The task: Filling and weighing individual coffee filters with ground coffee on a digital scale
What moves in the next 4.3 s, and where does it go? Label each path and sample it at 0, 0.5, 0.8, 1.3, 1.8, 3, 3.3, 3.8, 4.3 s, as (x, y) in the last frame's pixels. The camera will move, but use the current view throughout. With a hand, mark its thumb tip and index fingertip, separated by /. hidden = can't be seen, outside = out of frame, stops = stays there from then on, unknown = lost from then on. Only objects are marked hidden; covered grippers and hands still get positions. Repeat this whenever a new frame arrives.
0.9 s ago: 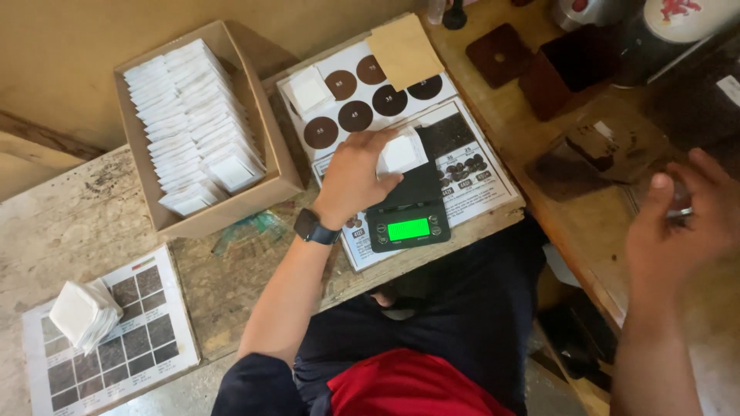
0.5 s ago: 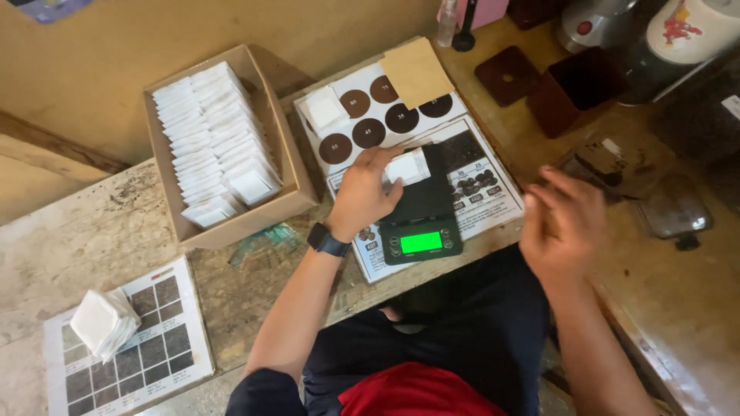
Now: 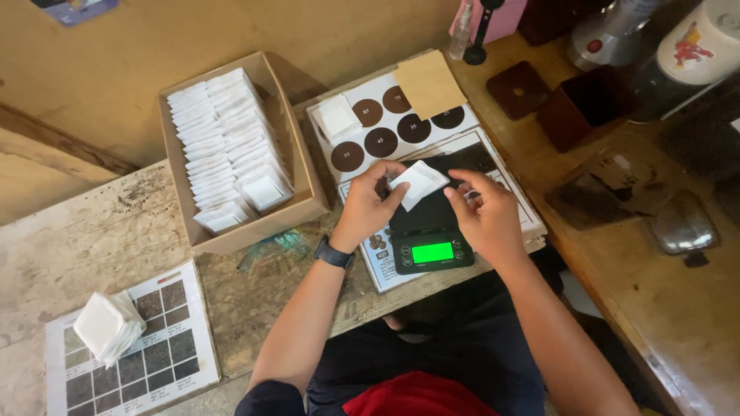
white coffee filter bag: (419, 183) (429, 182) (426, 191) (423, 201) (426, 200) (256, 184) (264, 191) (264, 189) hidden
left hand: (406, 184)/(406, 171) (418, 199)/(409, 186) (418, 204)/(411, 172) (420, 203)/(417, 192) (418, 218)/(411, 202) (254, 191)/(246, 189) (253, 202)/(256, 188) (257, 200)/(254, 189) (338, 131)/(326, 134)
right hand: (446, 191)/(451, 176) (436, 191)/(442, 176) (440, 190)/(432, 182) (431, 208)/(436, 192) (424, 213)/(438, 213) (446, 244)/(446, 223) (460, 243)/(458, 226) (476, 246)/(476, 229) (511, 262)/(513, 247)

